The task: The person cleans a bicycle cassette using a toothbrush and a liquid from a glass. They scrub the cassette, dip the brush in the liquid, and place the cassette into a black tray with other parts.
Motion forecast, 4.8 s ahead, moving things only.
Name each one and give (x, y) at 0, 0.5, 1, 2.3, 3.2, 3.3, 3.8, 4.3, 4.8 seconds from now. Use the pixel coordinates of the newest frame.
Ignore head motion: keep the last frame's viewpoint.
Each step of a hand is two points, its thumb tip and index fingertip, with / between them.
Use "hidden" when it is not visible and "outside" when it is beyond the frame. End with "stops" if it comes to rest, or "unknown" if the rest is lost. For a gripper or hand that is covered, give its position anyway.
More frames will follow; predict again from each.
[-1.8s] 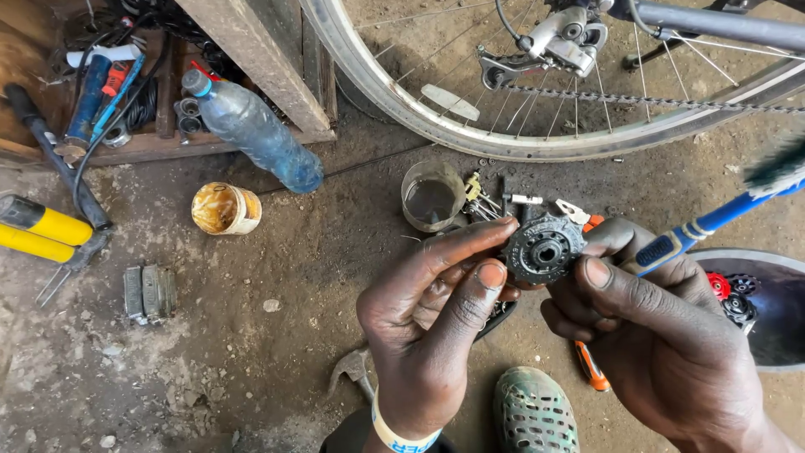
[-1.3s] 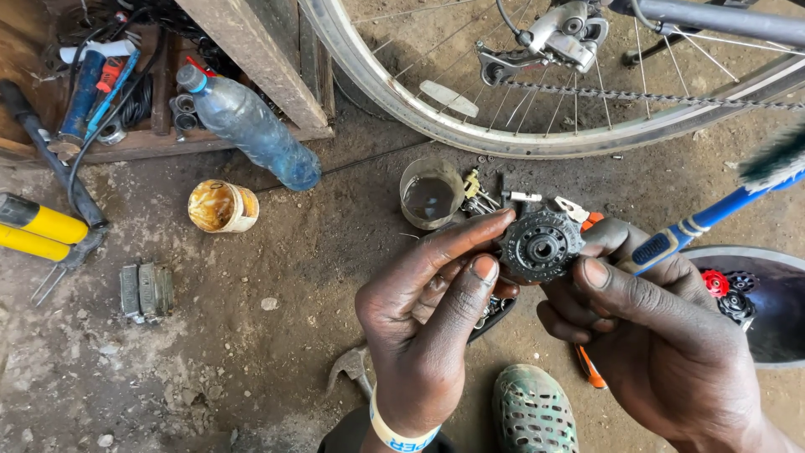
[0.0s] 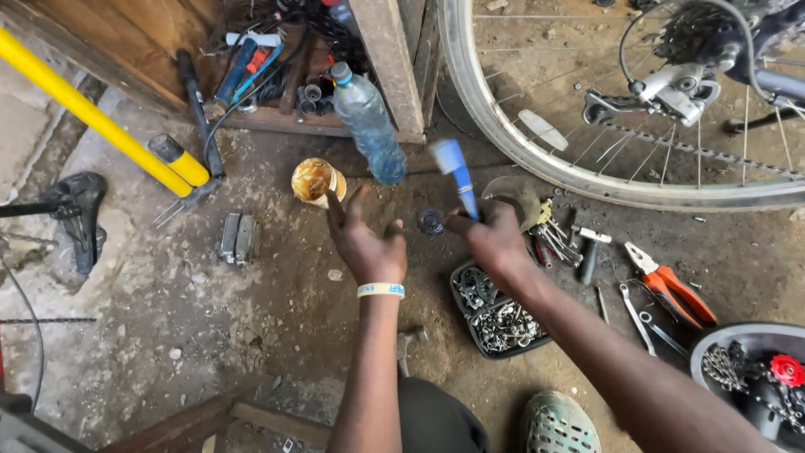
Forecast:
blue and white toothbrush: (467, 195) (657, 239) (705, 252) (726, 254) (724, 248) (711, 241) (695, 230) (552, 203) (532, 210)
grey toothed jockey wheel: (431, 223) (526, 242) (550, 247) (550, 252) (558, 233) (555, 230) (545, 220) (444, 214) (440, 217)
left hand: (398, 222)/(366, 188) (480, 217)/(497, 207) (518, 242)/(527, 232) (525, 255)/(546, 224) (532, 252)/(534, 214) (531, 237)/(534, 234) (518, 224)/(520, 231) (432, 218)/(429, 219) (436, 223)/(428, 214)
right hand: (444, 224)/(446, 224) (555, 263)/(555, 258) (579, 271)/(578, 263) (595, 267)/(579, 258) (600, 258)/(587, 260) (589, 253)/(587, 251) (581, 249)/(577, 246) (561, 217)/(574, 204) (526, 209)/(525, 197)

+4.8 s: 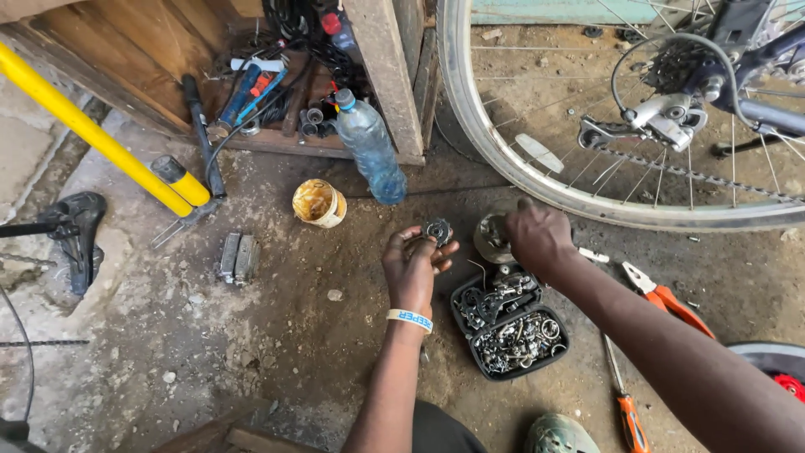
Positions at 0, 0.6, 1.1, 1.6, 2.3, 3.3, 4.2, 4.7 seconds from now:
blue and white toothbrush: (526, 226) (502, 235) (524, 238) (496, 249) (495, 246) (517, 265) (493, 233) (529, 221)
grey toothed jockey wheel: (436, 233) (460, 241) (456, 239) (454, 235) (462, 242) (452, 239) (436, 233) (439, 229)
left hand: (433, 239)/(425, 230) (448, 241)/(451, 232) (442, 243)/(446, 231) (441, 238)/(443, 224) (453, 243)/(452, 229) (440, 243)/(439, 230) (425, 243)/(424, 231) (428, 240)/(431, 226)
right hand: (520, 224)/(518, 213) (506, 246)/(506, 236) (540, 247)/(538, 239) (499, 264)/(504, 266) (495, 256)/(495, 253) (524, 276)/(526, 271) (504, 241)/(504, 241) (531, 231)/(530, 224)

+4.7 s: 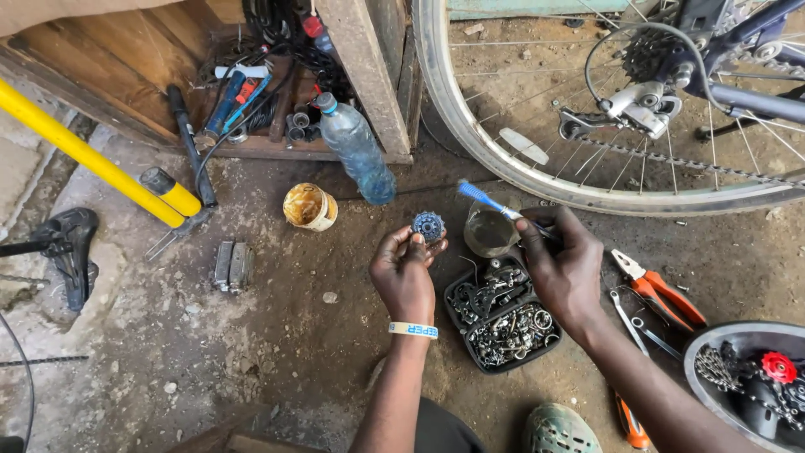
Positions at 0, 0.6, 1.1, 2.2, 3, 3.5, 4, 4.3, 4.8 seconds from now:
blue and white toothbrush: (513, 215) (518, 163) (467, 195) hidden (545, 226) (461, 255) (473, 240) stops
grey toothed jockey wheel: (428, 228) (471, 187) (444, 211) (422, 231) (430, 231) (437, 237) (432, 234) (420, 226) (430, 228)
left hand: (417, 239)/(420, 225) (383, 214)/(376, 204) (399, 223)/(392, 211) (422, 231)/(415, 221) (423, 231)/(422, 227) (427, 241)/(426, 226) (418, 236)/(412, 219) (407, 233)/(405, 217) (417, 232)/(420, 218)
right hand: (516, 225)/(515, 218) (481, 184)/(480, 187) (444, 213)/(446, 210) (513, 210)/(522, 215) (559, 230)/(562, 220) (463, 266)/(463, 266) (477, 250)/(478, 254) (488, 259)/(489, 261) (485, 246)/(486, 241)

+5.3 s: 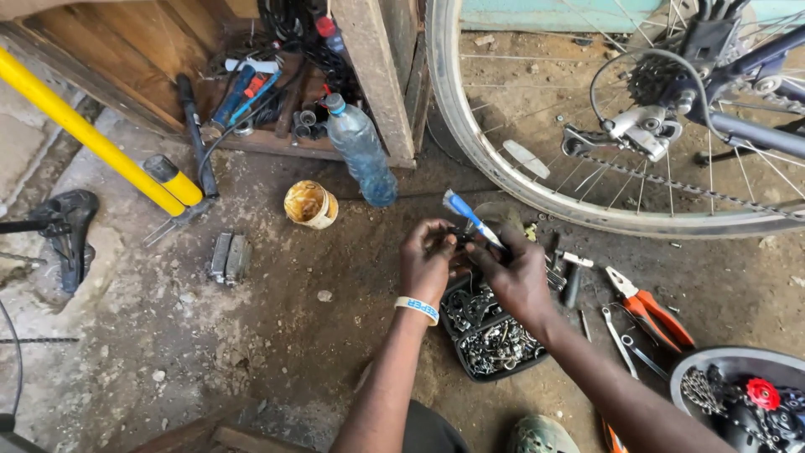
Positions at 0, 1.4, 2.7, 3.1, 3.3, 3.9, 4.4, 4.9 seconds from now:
blue and white toothbrush: (488, 234) (493, 245) outside outside outside (594, 351) (566, 354) (584, 347)
grey toothed jockey wheel: (458, 240) (432, 232) hidden hidden hidden (796, 428) stops
left hand: (451, 233)/(451, 226) (418, 235)/(418, 216) (440, 261)/(432, 245) (455, 269)/(447, 259) (486, 290)/(480, 282) (450, 295)/(457, 291) (444, 301)/(463, 292) (441, 297)/(452, 293)
right hand: (458, 251)/(467, 254) (478, 258)/(480, 280) (761, 362)/(771, 363) outside (798, 433)/(804, 448) (582, 355)/(571, 377) (543, 361)/(541, 380) (559, 359)/(558, 377)

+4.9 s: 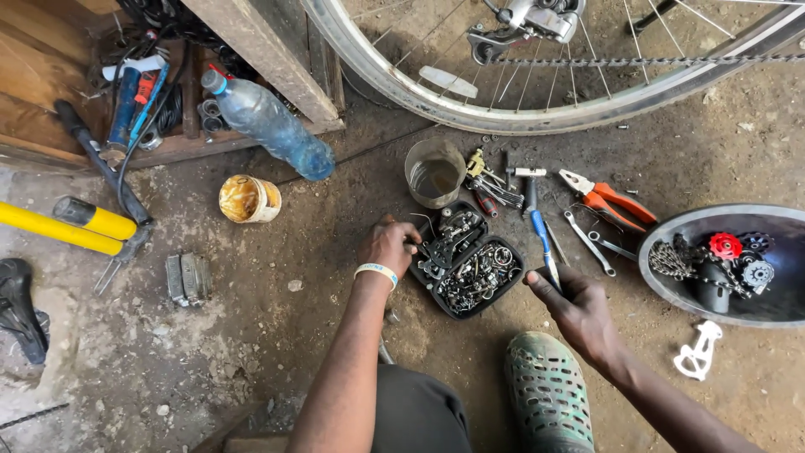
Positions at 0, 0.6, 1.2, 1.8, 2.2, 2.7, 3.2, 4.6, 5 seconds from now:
blue and white toothbrush: (548, 258) (535, 252) (525, 230) (554, 203) (536, 193) (462, 145) hidden (406, 194) (415, 197)
dark toothed jockey wheel with metal centre: hidden (421, 254) (454, 235) (493, 236) (473, 227) (397, 195) (384, 193) (380, 199) (376, 199)
left hand: (410, 250)/(419, 243) (417, 255)/(422, 249) (449, 235)/(454, 228) (433, 210)/(435, 197) (406, 206)/(380, 176) (389, 200)/(386, 194) (383, 199)/(373, 192) (377, 202)/(368, 193) (371, 199)/(361, 191)
right hand: (527, 277)/(531, 295) (513, 270)/(518, 290) (497, 257)/(495, 267) (510, 244)/(506, 243) (490, 234)/(487, 233) (472, 146)/(482, 150) (451, 164)/(454, 162) (415, 202)/(414, 199) (424, 210)/(424, 209)

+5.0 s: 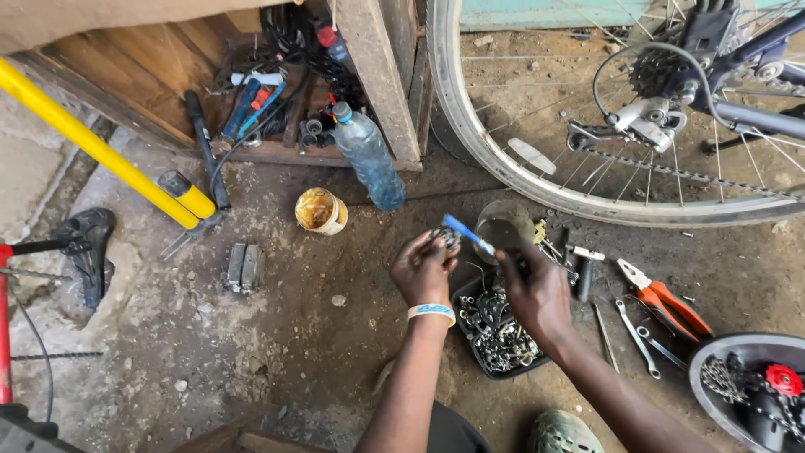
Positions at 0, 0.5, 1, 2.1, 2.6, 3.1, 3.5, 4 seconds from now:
blue and white toothbrush: (488, 248) (484, 267) (484, 251) (482, 248) (498, 272) (490, 254) (509, 265) (490, 254)
dark toothed jockey wheel with metal centre: (445, 240) (441, 236) (449, 243) (447, 240) (438, 236) (445, 235) (430, 230) (440, 233)
right hand: (494, 261)/(493, 261) (485, 274)/(482, 279) (491, 260)/(488, 262) (489, 258)/(489, 258) (507, 284)/(506, 286) (492, 264)/(495, 265) (511, 274)/(512, 273) (497, 265)/(496, 266)

